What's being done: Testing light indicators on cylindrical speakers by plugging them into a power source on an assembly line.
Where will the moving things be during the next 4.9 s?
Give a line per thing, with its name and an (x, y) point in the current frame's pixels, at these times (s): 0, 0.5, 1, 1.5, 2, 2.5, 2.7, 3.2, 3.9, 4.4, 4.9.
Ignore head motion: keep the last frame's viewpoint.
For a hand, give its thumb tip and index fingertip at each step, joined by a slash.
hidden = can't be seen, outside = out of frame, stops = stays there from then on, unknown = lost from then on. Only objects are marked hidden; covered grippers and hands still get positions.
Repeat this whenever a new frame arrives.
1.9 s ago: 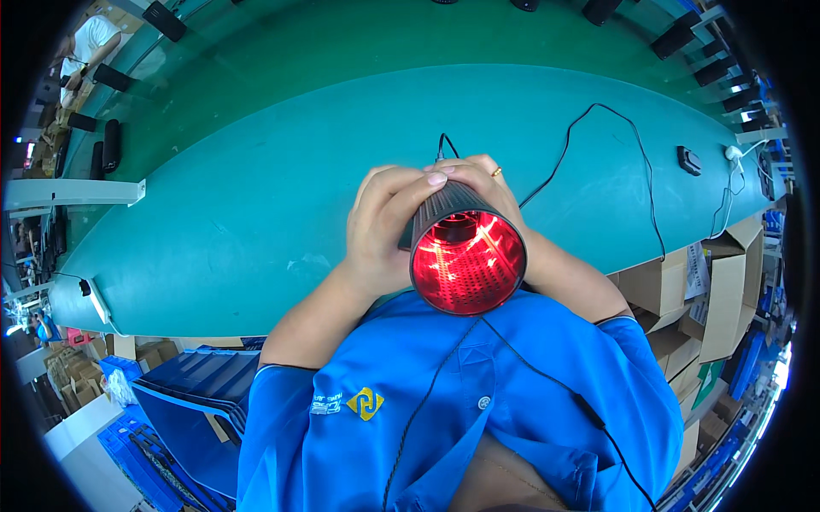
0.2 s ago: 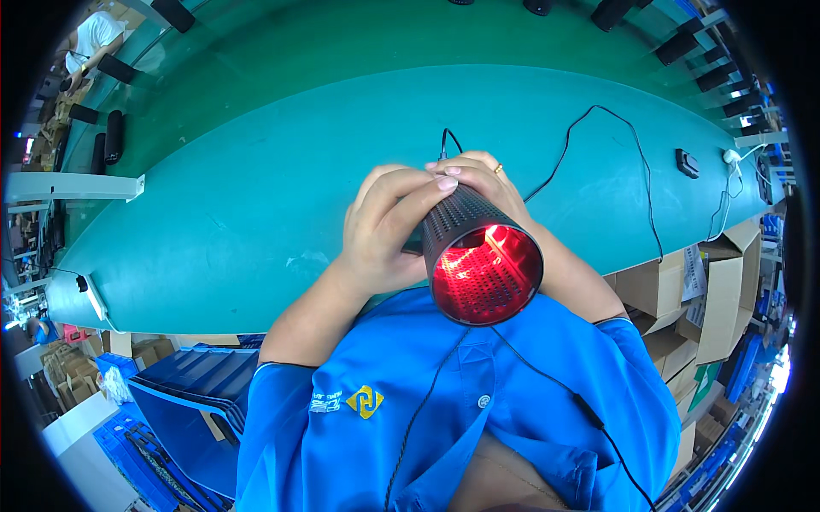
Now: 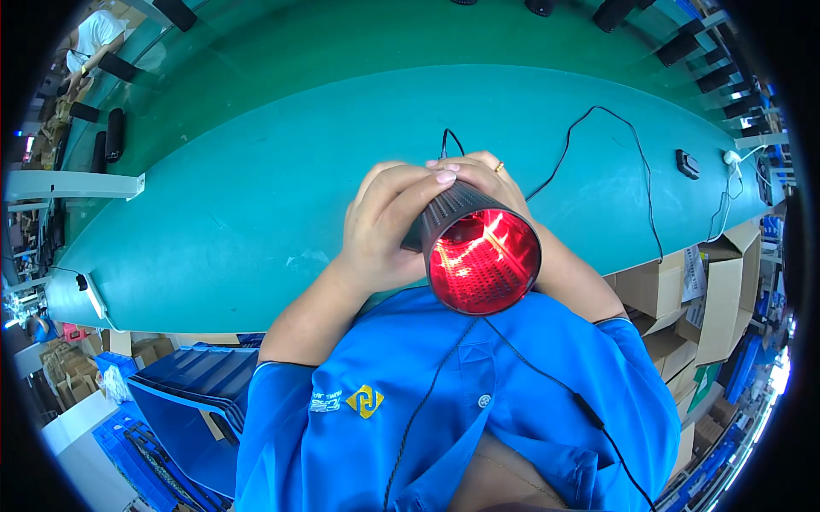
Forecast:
black perforated cylindrical speaker: (471, 237) (392, 223) (413, 255) (482, 274) (485, 267) (467, 265) (352, 144) (344, 175) (352, 135) outside outside
thin black audio cable: hidden (478, 205) hidden hidden hidden hidden (444, 255) (434, 259) (464, 263) (434, 231) (434, 231)
left hand: (456, 231)/(454, 180) (440, 217)/(391, 147) (455, 270)/(430, 182) (451, 253)/(457, 204) (453, 252)/(456, 201) (446, 249)/(449, 189) (376, 197)/(353, 125) (378, 208)/(359, 130) (380, 160)/(370, 107) outside (291, 13)/(247, 10)
right hand: (438, 218)/(440, 170) (469, 194)/(465, 158) (461, 220)/(447, 222) (458, 222)/(437, 198) (449, 214)/(436, 199) (450, 205)/(444, 210) (452, 228)/(444, 238) (440, 212)/(438, 201) (433, 192)/(431, 171) (523, 119)/(511, 122) (502, 127)/(488, 133)

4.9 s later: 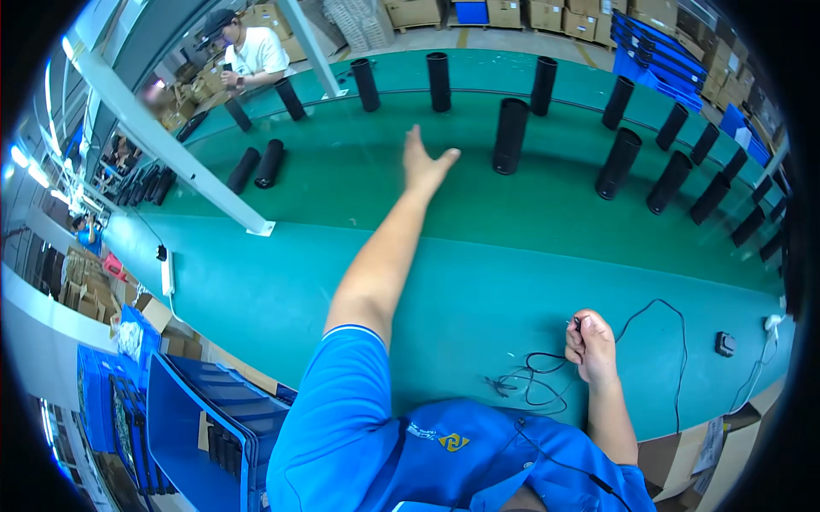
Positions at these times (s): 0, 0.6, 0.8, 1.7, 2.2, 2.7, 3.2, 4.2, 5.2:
black perforated cylindrical speaker: (269, 164) (269, 164) (269, 164) (307, 164) (460, 278) (461, 293) (454, 303) (456, 301) (471, 309)
black USB power cable: (632, 317) (627, 318) (626, 316) (623, 320) (619, 316) (606, 326) stops
thin black audio cable: (528, 384) (528, 384) (528, 384) (528, 384) (528, 384) (528, 384) (528, 384) (488, 392) (494, 390)
left hand: (448, 155)/(414, 132) (293, 176)/(267, 162) (294, 177)/(269, 165) (297, 202)/(316, 187) (446, 312)/(488, 279) (450, 314)/(475, 279) (470, 357)/(453, 298) (464, 330)/(467, 299) (460, 328)/(484, 294)
right hand: (584, 317)/(572, 320) (568, 310)/(561, 321) (571, 308)/(564, 321) (559, 305)/(553, 318) (569, 311)/(556, 326) (509, 357)/(508, 361) (501, 354)/(509, 350) (499, 363)/(497, 329) (512, 358)/(517, 353)

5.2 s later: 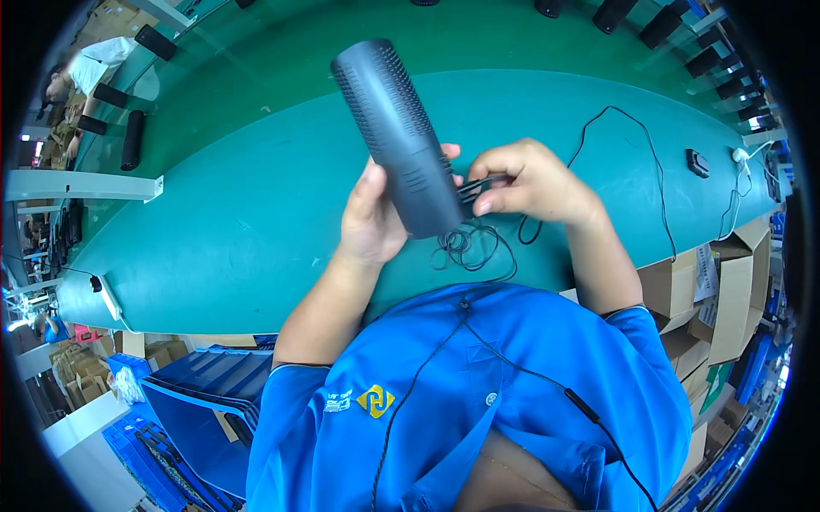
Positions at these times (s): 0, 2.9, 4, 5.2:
black perforated cylindrical speaker: (397, 141) (471, 229) (472, 228) (447, 227)
left hand: (392, 171)/(412, 125) (461, 218)/(456, 166) (461, 219)/(455, 166) (446, 208)/(422, 156)
right hand: (477, 196)/(481, 190) (451, 213)/(446, 162) (452, 212)/(446, 162) (464, 196)/(451, 147)

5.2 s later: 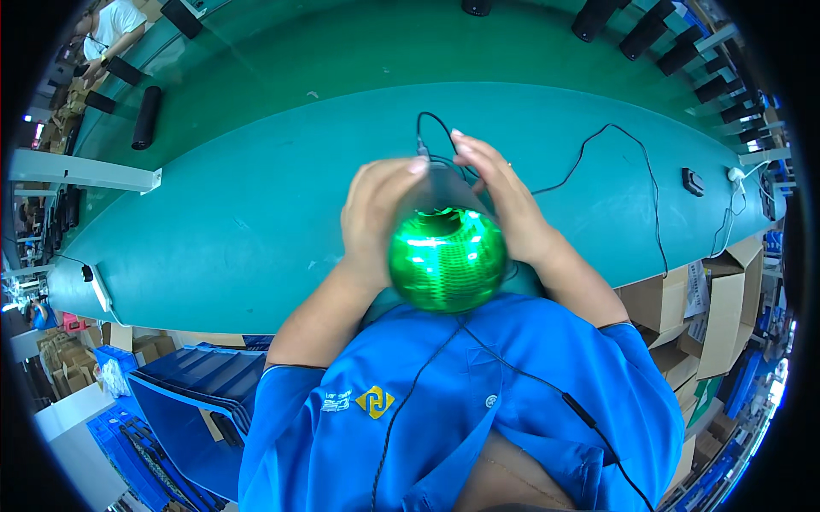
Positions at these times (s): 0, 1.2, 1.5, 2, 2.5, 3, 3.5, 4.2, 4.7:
black perforated cylindrical speaker: (445, 237) (482, 271) (484, 272) (470, 278) (352, 145) (433, 195) (446, 121) outside outside
thin black audio cable: hidden hidden hidden hidden (461, 231) (467, 271) (482, 265) (492, 229) (480, 243)
left hand: (444, 217)/(425, 166) (467, 248)/(473, 200) (467, 250)/(473, 200) (464, 249)/(475, 198) (378, 180)/(345, 137) (412, 263)/(426, 164) (392, 182)/(385, 106) outside (391, 3)/outside
right hand: (462, 206)/(452, 158) (462, 225)/(443, 200) (459, 223)/(442, 204) (466, 211)/(454, 214) (515, 201)/(487, 198) (465, 254)/(463, 247) (510, 195)/(502, 179) (566, 141)/(543, 150) (504, 148)/(489, 151)

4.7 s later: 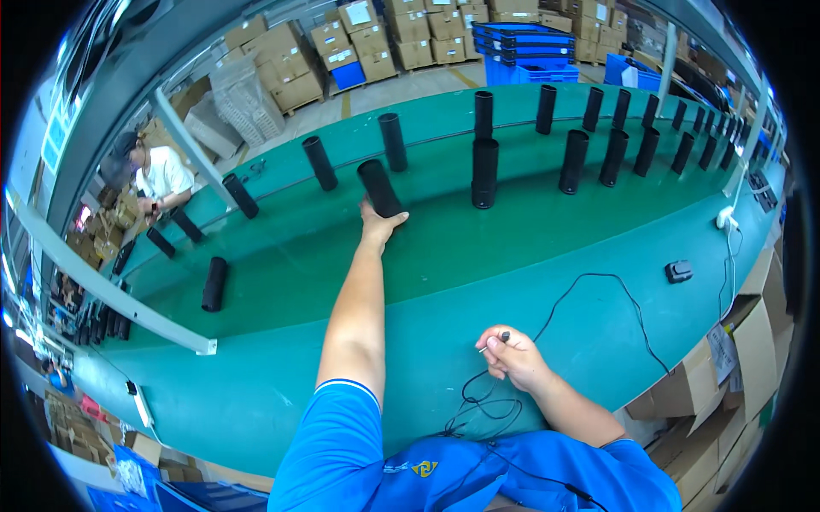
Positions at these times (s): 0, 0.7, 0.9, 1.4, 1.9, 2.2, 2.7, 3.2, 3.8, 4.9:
black perforated cylindrical speaker: (381, 191) (398, 195) stops
black perforated cylindrical speaker: (214, 284) (214, 284) (219, 274) (278, 294) (386, 350) (380, 355) (378, 373) (373, 377) (369, 384) (372, 371)
black USB power cable: (556, 305) (557, 302) (556, 302) (552, 303) (541, 319) (539, 321) (528, 325) (521, 329) (520, 332) (502, 328)
thin black audio cable: (480, 412) (486, 402) (486, 398) (476, 409) (455, 421) (450, 421) (450, 423) (436, 424) stops
left hand: (400, 210)/(368, 196) (224, 301)/(201, 290) (231, 296)/(209, 288) (277, 310)/(289, 290) (378, 369)/(406, 331) (373, 368)/(401, 341) (363, 375)/(400, 340) (373, 396)/(405, 357) (387, 419)/(401, 366) (368, 381)/(398, 354)
right hand: (493, 337)/(481, 342) (470, 345)/(468, 354) (468, 346)/(465, 354) (483, 326)/(472, 345) (463, 387)/(458, 394) (460, 388)/(455, 395) (456, 389)/(455, 399) (441, 407)/(459, 416) (440, 413)/(451, 419) (441, 399)/(426, 364)

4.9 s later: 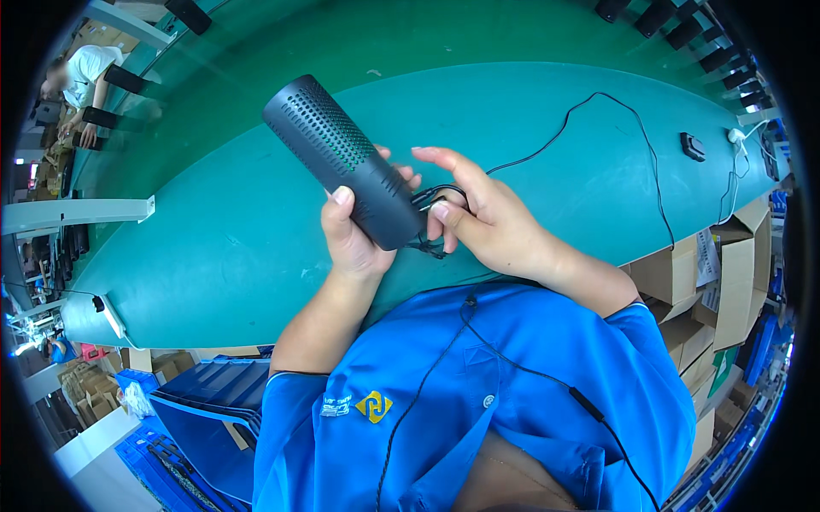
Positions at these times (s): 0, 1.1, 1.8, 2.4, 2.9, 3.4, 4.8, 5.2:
black perforated cylindrical speaker: (343, 163) (348, 166) (350, 148) (388, 169) (456, 238) (455, 237) (456, 243) (453, 246)
thin black audio cable: (430, 243) (435, 242) (455, 244) (455, 244) hidden hidden hidden hidden
left hand: (336, 189)/(376, 148) (350, 192)/(380, 154) (356, 163)/(357, 135) (433, 220)/(394, 159) (448, 232)/(432, 182) stops
right hand: (443, 211)/(420, 158) (433, 224)/(447, 223) (503, 122)/(476, 102) (429, 230)/(422, 153) (434, 237)/(424, 173) (431, 240)/(424, 173) (430, 255)/(425, 172) unknown

